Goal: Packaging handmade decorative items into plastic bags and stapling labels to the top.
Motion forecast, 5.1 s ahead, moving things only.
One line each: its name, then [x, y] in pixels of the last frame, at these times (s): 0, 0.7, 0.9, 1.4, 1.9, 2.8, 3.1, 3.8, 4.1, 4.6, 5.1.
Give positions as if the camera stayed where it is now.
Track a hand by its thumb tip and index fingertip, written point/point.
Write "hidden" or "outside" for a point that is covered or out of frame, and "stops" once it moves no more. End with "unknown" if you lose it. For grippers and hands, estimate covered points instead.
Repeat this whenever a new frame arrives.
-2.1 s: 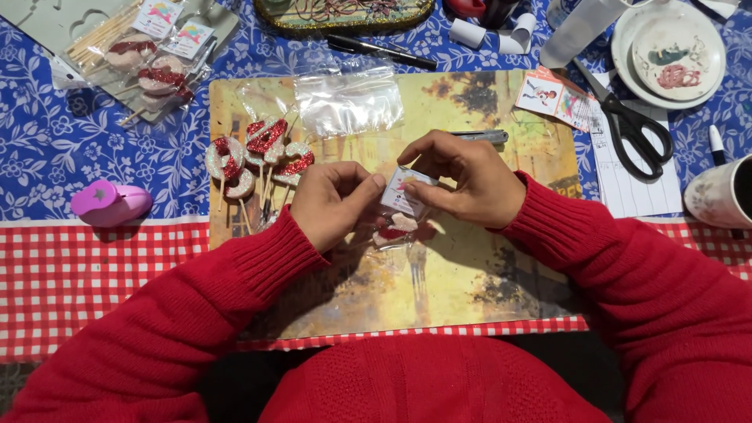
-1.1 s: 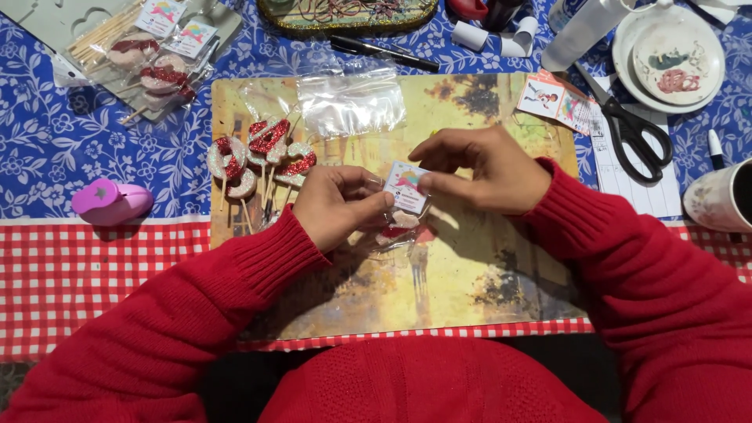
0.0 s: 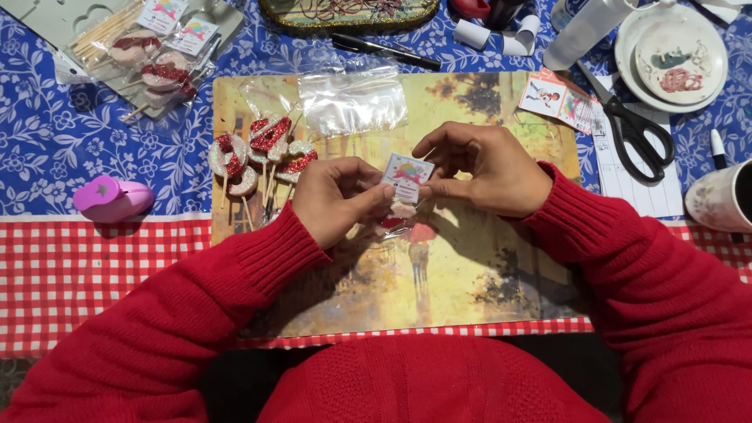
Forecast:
bagged glitter candle with paper label: [401, 200] [400, 201] [398, 204] [398, 202] [391, 199] [404, 222] [397, 219] [396, 215] [397, 213] [402, 214] [404, 211]
small yellow and metal stapler: hidden hidden hidden [460, 143] [458, 146] [439, 180] [449, 160] [434, 211] [431, 210] [424, 218] [420, 218]
left hand: [388, 193]/[385, 187] [388, 192]/[384, 188] [389, 195]/[386, 190] [384, 190]/[384, 188] [381, 185]/[381, 186] [394, 221]/[396, 209] [389, 206]/[391, 204] [390, 205]/[389, 200] [393, 205]/[391, 199] stops
right hand: [427, 191]/[417, 157] [426, 195]/[412, 161] [424, 182]/[413, 161] [453, 164]/[454, 122] [467, 152]/[454, 137] [434, 200]/[438, 168] [454, 167]/[441, 142] [424, 246]/[408, 198] [422, 246]/[403, 199] [418, 253]/[404, 206] [410, 246]/[400, 211]

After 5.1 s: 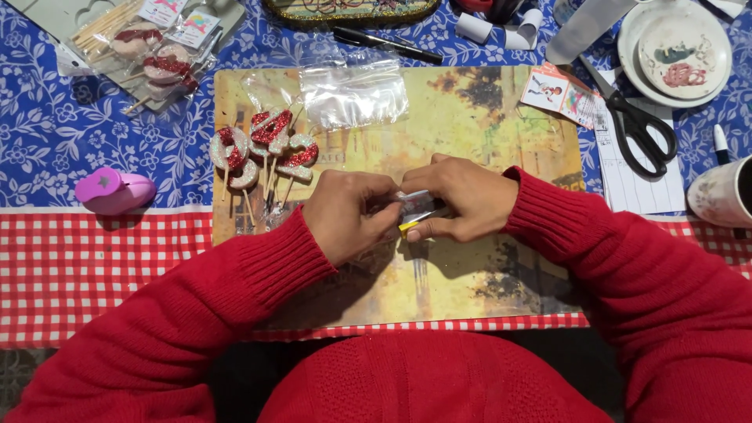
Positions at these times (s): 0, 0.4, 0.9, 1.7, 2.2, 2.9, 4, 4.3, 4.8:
bagged glitter candle with paper label: [407, 208] [392, 216] [398, 215] [391, 205] [387, 202] [414, 214] [414, 224] [414, 213] [408, 209]
small yellow and metal stapler: [423, 215] [420, 212] [423, 212] [425, 193] [443, 165] [440, 175] [430, 172] [442, 175] [446, 190]
left hand: [397, 207]/[397, 197] [412, 241]/[388, 206] [401, 235]/[376, 213] [381, 192]/[372, 197] [377, 188]/[372, 195] [399, 218]/[397, 212] [400, 224]/[400, 213] [391, 211]/[393, 202] [393, 205]/[393, 198]
right hand: [413, 243]/[403, 208] [418, 228]/[403, 207] [433, 226]/[392, 206] [443, 197]/[440, 176] [462, 178]/[448, 153] [451, 199]/[440, 175] [437, 175]/[430, 164] [450, 191]/[445, 163] [446, 218]/[431, 169]

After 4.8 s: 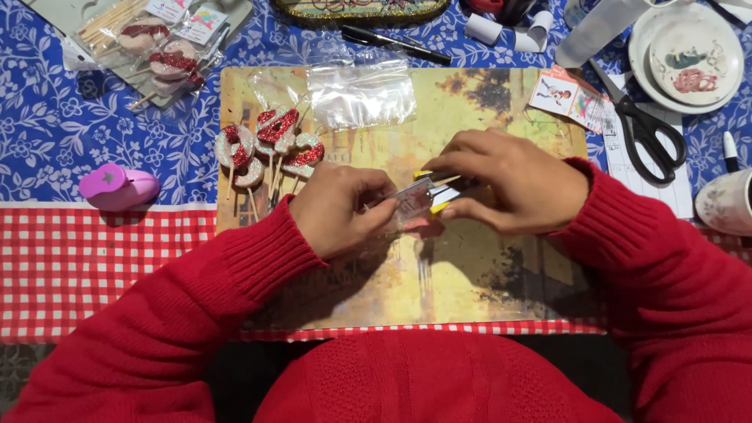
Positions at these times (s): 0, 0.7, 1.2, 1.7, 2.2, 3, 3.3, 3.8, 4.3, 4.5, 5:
bagged glitter candle with paper label: [408, 208] [412, 209] [408, 210] [405, 216] [407, 216] [398, 221] [391, 217] [403, 226] [392, 195] [361, 155] [168, 43]
small yellow and metal stapler: [447, 189] [449, 197] [440, 200] [433, 196] [428, 203] [414, 219] [412, 211] [431, 215] [462, 144] stops
left hand: [393, 204]/[393, 196] [398, 200]/[405, 187] [403, 198]/[403, 182] [408, 200]/[402, 183] [405, 202]/[399, 182] [429, 238]/[399, 205] [417, 251]/[411, 186] [392, 230]/[405, 191] [384, 184]/[386, 180] [344, 151]/[352, 150] [150, 5]/[146, 8]
right hand: [446, 217]/[431, 168] [442, 232]/[425, 183] [429, 233]/[419, 181] [426, 231]/[418, 190] [422, 234]/[417, 194] [424, 238]/[408, 204] [414, 232]/[404, 198] [431, 252]/[411, 192] [463, 161]/[453, 130] stops

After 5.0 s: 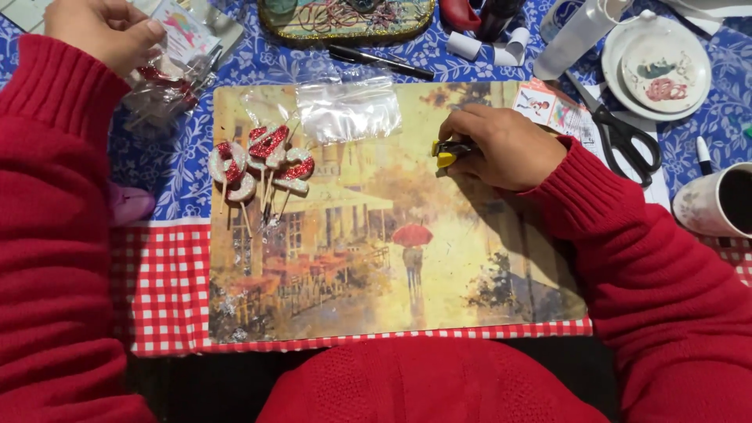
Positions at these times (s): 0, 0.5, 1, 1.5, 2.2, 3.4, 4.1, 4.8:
bagged glitter candle with paper label: [172, 59] [179, 72] stops
small yellow and metal stapler: [455, 152] [455, 156] [463, 158] [476, 162] stops
red and white glitter number 4 candle: [269, 143] [269, 143] [269, 143] [269, 143] [269, 143] [286, 155] [444, 128] [431, 145]
clear plastic bag: hidden hidden [358, 111] [387, 128] [384, 196] [430, 270] [417, 255] [417, 250]
left hand: [155, 24]/[151, 26] [278, 134]/[262, 112] [405, 254]/[393, 238] [387, 180]/[347, 113] [385, 202]/[377, 176] [413, 279]/[422, 267] [415, 243]/[389, 231] [403, 233]/[390, 223]
right hand: [454, 171]/[447, 140] [446, 179]/[447, 139] [374, 109]/[391, 82] [424, 126]/[416, 94] [398, 153]/[392, 111] [294, 129]/[303, 133] [470, 102]/[472, 96] [461, 102]/[461, 100]

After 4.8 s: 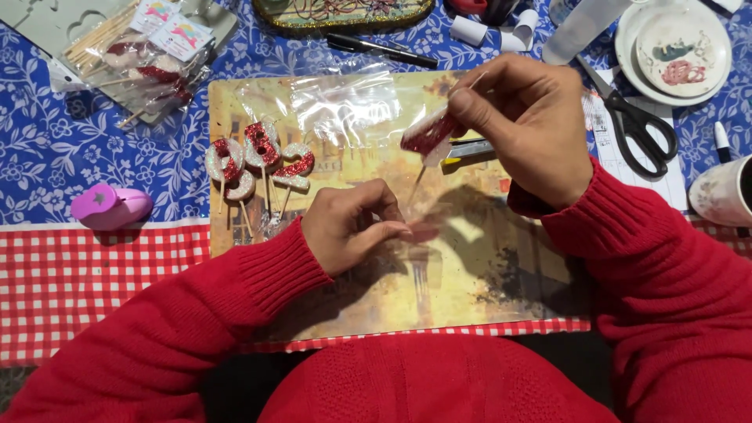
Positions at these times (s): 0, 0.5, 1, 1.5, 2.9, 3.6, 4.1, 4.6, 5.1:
red and white glitter number 4 candle: [430, 135] [416, 174] [403, 173] [404, 171] [409, 195] [386, 211] [387, 216] [399, 149] [408, 143]
clear plastic bag: [416, 244] [412, 243] [409, 240] [408, 238] [411, 237] [387, 231] [380, 235] [382, 172] [384, 164]
left hand: [402, 228]/[389, 218] [399, 220]/[388, 212] [398, 217]/[388, 209] [399, 217]/[392, 206] [396, 209]/[385, 204] [377, 182]/[366, 180] [376, 174]/[368, 167] [383, 198]/[383, 165] [379, 189]/[374, 162]
right hand: [459, 94]/[459, 92] [429, 150]/[426, 149] [424, 147]/[421, 144] [423, 146]/[425, 143] [413, 170]/[413, 169] [396, 173]/[399, 177] [396, 193]/[404, 192] [418, 135]/[429, 132] [427, 138]/[422, 134]

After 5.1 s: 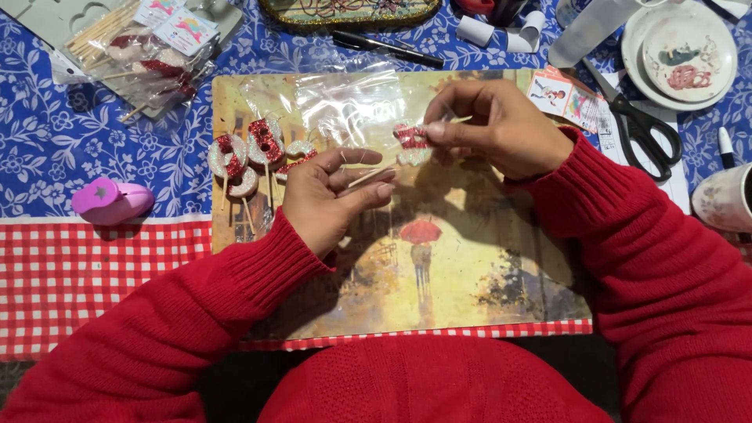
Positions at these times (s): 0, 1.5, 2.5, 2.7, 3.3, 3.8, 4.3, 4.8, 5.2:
red and white glitter number 4 candle: [412, 141] [404, 145] [379, 161] [380, 161] [384, 180] [396, 206] [401, 213] stops
clear plastic bag: [388, 162] [377, 153] [388, 189] [388, 189] [381, 206] [391, 224] [397, 225] stops
left hand: [382, 187]/[377, 160] [370, 166]/[385, 174] [355, 139]/[361, 135] [355, 140]/[361, 136] [391, 201]/[382, 152] [396, 225]/[397, 169] stops
right hand: [431, 137]/[426, 133] [441, 144]/[432, 138] [414, 138]/[407, 120] [413, 140]/[408, 125] [423, 136]/[420, 119] [417, 175]/[405, 170] [428, 198]/[418, 193] [448, 195]/[422, 199] [434, 199]/[424, 196]

